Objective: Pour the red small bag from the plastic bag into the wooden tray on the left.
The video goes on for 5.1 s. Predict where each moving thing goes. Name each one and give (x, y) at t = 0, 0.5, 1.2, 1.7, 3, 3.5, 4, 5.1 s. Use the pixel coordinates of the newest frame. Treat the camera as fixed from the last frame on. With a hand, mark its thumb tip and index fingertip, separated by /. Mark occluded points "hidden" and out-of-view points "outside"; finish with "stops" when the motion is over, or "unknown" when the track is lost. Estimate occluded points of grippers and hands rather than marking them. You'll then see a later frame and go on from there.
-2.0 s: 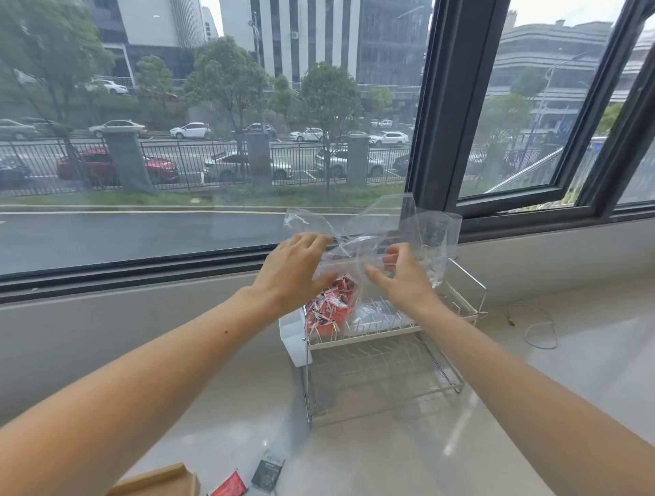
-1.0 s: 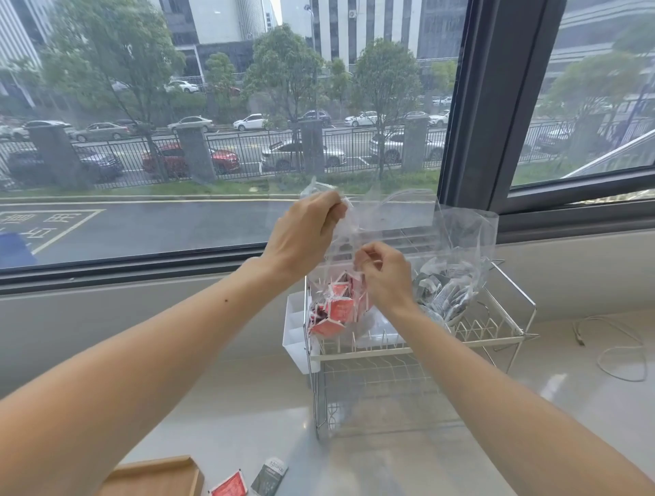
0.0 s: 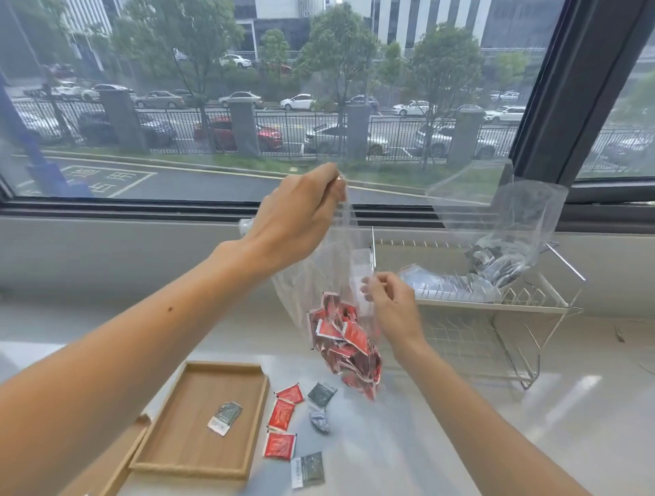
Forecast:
clear plastic bag: (325, 278) (144, 365) (37, 419) (74, 443) (40, 454) (42, 449) (56, 443) (71, 422)
red sachets: (345, 343) (157, 441) (106, 460) (147, 438) (77, 454) (67, 453) (70, 451) (55, 449)
left hand: (340, 175)/(334, 198) (118, 257)/(139, 277) outside outside outside outside outside outside
right hand: (370, 276)/(362, 284) (188, 397)/(181, 416) (158, 437)/(166, 437) (194, 393)/(188, 402) (163, 409)/(155, 415) (157, 404)/(147, 412) (166, 404)/(160, 412) (166, 379)/(155, 383)

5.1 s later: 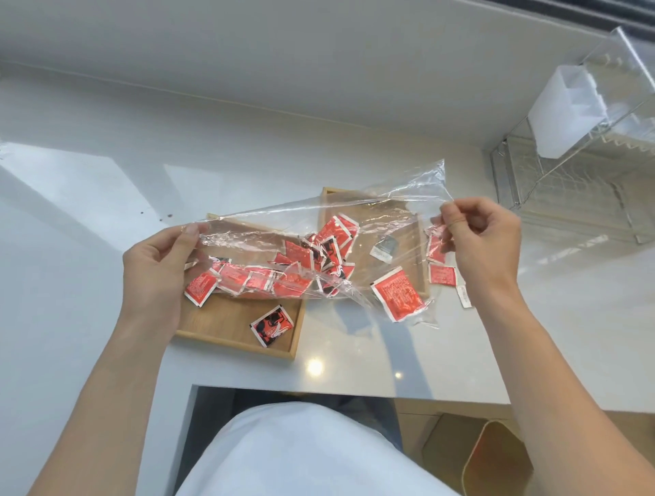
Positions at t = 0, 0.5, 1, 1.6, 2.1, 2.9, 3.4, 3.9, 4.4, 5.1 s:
clear plastic bag: (333, 243) (348, 227) (356, 222) (341, 219) (359, 210) (353, 199) (348, 198) (330, 200) (318, 202) (328, 232)
red sachets: (299, 268) (293, 263) (297, 259) (270, 265) (269, 266) (257, 271) (259, 272) (256, 275) stops
left hand: (194, 226)/(208, 225) (206, 219)/(222, 218) (213, 201)/(229, 202) (182, 213)/(200, 212) (191, 206)/(210, 208) (171, 194)/(190, 192) (183, 231)/(201, 228) (185, 250)/(199, 245) (179, 254)/(194, 244) (183, 256)/(199, 248)
right hand: (447, 205)/(444, 209) (484, 178)/(479, 187) (494, 174)/(492, 181) (474, 161)/(472, 171) (500, 152)/(497, 162) (493, 141)/(490, 150) (463, 135)/(460, 146) (424, 116)/(424, 126) (401, 123)/(400, 136) (374, 216)/(385, 175)

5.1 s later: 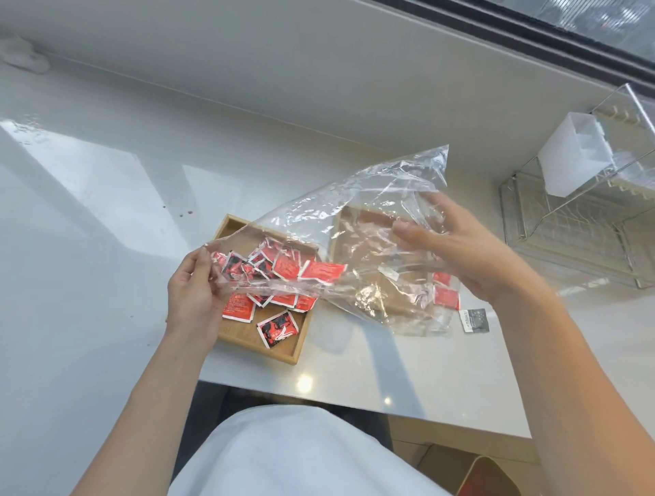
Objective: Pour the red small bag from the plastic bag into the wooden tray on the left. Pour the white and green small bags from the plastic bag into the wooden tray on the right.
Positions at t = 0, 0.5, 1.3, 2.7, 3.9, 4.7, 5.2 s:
clear plastic bag: (348, 240) (356, 210) (360, 240) (477, 192) (406, 174) (397, 186) (397, 186)
red sachets: (268, 281) (272, 295) stops
left hand: (207, 249)/(223, 244) (209, 236)/(225, 229) (234, 222)/(239, 205) (460, 164)/(448, 169) (406, 173)/(398, 155) (399, 190)/(396, 169) (395, 188)/(393, 170)
right hand: (395, 229)/(407, 193) (446, 189)/(450, 156) (450, 249)/(454, 218) (545, 224)/(522, 216) (443, 222)/(447, 217) (415, 194)/(418, 176) (420, 191)/(420, 176)

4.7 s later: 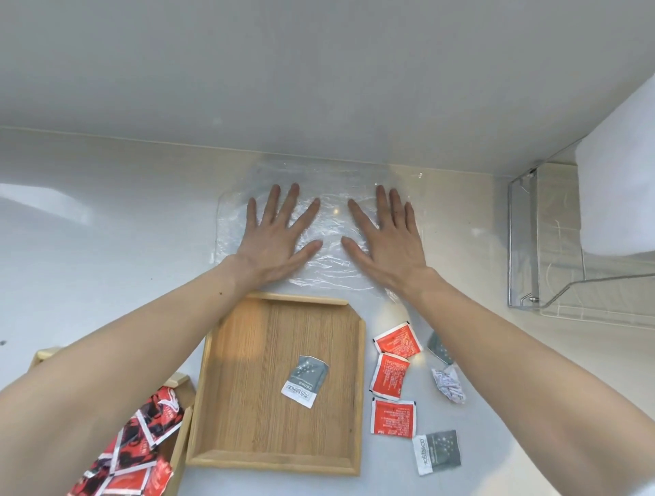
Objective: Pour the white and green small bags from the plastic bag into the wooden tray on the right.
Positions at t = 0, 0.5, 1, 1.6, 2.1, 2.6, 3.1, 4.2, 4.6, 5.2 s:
left hand: (318, 238)/(314, 198) (309, 239)/(309, 200) (322, 261)/(318, 221) (382, 422)/(373, 341) outside/(425, 455) outside unknown
right hand: (348, 237)/(356, 200) (354, 232)/(358, 199) (374, 257)/(384, 212) (464, 398)/(480, 331) outside/(557, 467) outside unknown

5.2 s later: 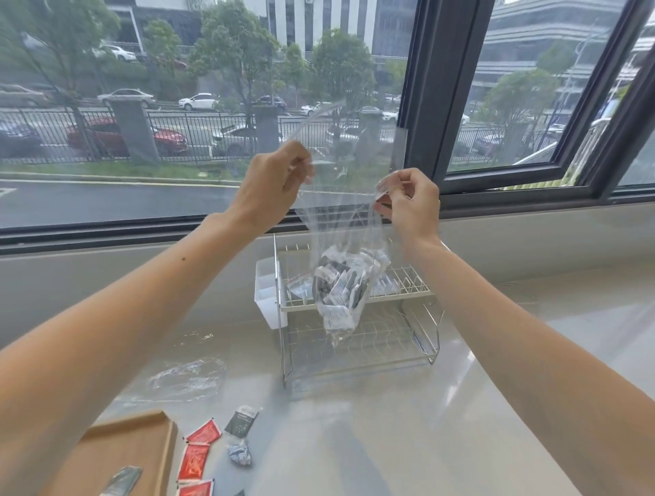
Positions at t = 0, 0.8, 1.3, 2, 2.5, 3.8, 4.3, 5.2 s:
clear plastic bag: (346, 225) (49, 422) outside (58, 419) (16, 420) (122, 433) (131, 423) (130, 413)
white and green sachets: (346, 284) outside outside (96, 484) (32, 490) (188, 440) (173, 435) (104, 466)
left hand: (298, 169)/(302, 167) outside outside (14, 339)/(25, 362) (10, 327)/(26, 347) outside/(2, 411) outside/(18, 408) (1, 415)/(24, 407)
right hand: (390, 188)/(381, 189) (111, 364)/(97, 375) (3, 423)/outside (132, 392)/(127, 389) (160, 439)/(149, 447) (220, 406)/(206, 427) (223, 383)/(206, 400) (213, 380)/(196, 395)

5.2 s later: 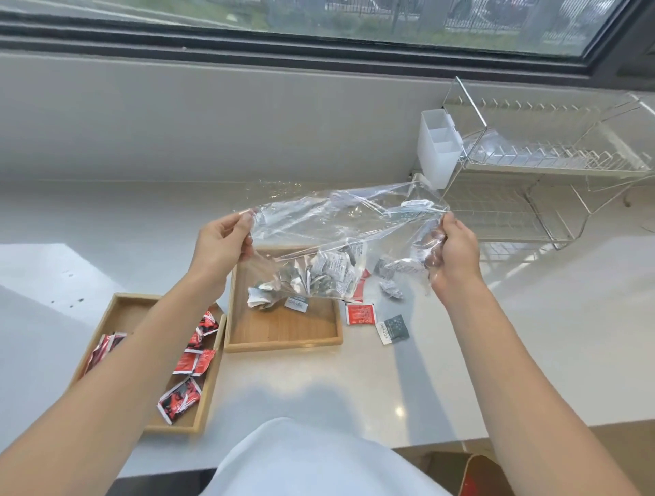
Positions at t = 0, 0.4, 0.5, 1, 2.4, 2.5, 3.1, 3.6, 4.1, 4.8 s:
clear plastic bag: (348, 235) (351, 231) (359, 228) (359, 225) (358, 214) (358, 215) (367, 204) (366, 199) (371, 191) (331, 213)
white and green sachets: (319, 274) (303, 280) (298, 280) (289, 289) (282, 292) (282, 293) (282, 295) (279, 300) stops
left hand: (248, 216)/(256, 214) (256, 213)/(265, 215) (258, 209)/(269, 212) (259, 209)/(269, 208) (245, 205)/(254, 200) (245, 206)/(252, 200) (247, 201)/(254, 194) (247, 197)/(257, 189) (252, 198)/(260, 190) (241, 206)/(226, 170)
right hand: (445, 216)/(440, 224) (456, 210)/(450, 219) (461, 209)/(456, 218) (465, 211)/(463, 222) (455, 188)/(457, 204) (451, 188)/(455, 203) (469, 169)/(467, 190) (465, 166)/(461, 186) (471, 160)/(467, 182) (427, 209)/(431, 206)

